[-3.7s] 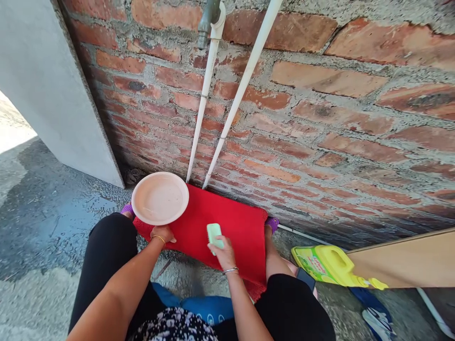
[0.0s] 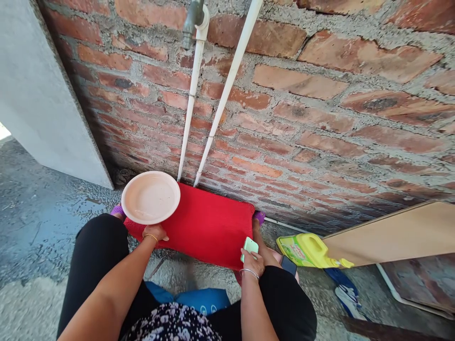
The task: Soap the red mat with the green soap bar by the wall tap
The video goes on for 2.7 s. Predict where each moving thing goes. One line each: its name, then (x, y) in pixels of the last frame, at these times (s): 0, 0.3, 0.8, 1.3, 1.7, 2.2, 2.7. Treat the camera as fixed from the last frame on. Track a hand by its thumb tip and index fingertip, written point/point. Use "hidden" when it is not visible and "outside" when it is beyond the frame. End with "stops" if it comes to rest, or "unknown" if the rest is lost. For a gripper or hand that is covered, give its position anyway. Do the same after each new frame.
light green soap-shaped scrub brush: (250, 249) (246, 245) (189, 236) (204, 212) (216, 210) (234, 229) (188, 230)
right hand: (241, 247)/(250, 253) (238, 242)/(244, 248) (192, 247)/(191, 242) (200, 217)/(205, 217) (212, 215)/(217, 214) (227, 233)/(233, 235) (191, 241)/(192, 235)

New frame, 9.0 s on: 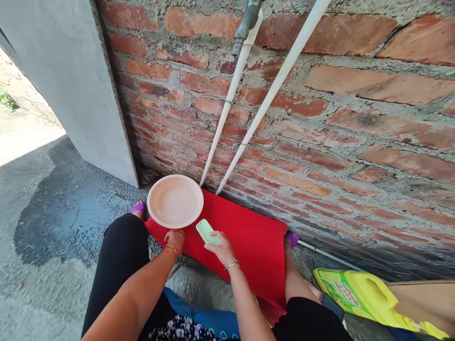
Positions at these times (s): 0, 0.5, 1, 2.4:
light green soap-shaped scrub brush: (207, 233) (226, 236) hidden (259, 245)
right hand: (207, 241)/(213, 234) (223, 243)/(227, 242) unknown

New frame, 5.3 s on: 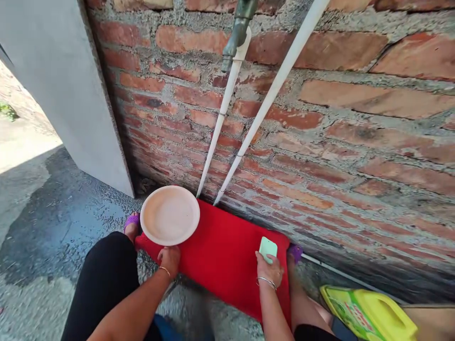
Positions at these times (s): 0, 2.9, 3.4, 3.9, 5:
light green soap-shaped scrub brush: hidden (254, 228) (243, 252) (257, 266) (233, 253)

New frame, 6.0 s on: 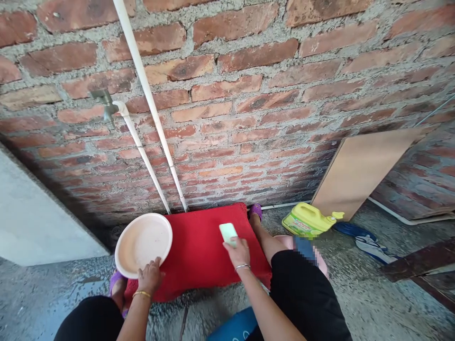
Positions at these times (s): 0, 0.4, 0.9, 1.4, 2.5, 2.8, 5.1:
light green soap-shaped scrub brush: (229, 234) (206, 250) (189, 262) (197, 245) (234, 236) (187, 259) hidden
left hand: (159, 273)/(159, 259) (159, 266)/(160, 262) (163, 267)/(163, 257) (165, 265)/(163, 256) stops
right hand: (225, 243)/(228, 240) (209, 264)/(208, 257) (196, 273)/(194, 267) (198, 256)/(200, 252) (226, 239)/(232, 240) (193, 269)/(193, 263) unknown

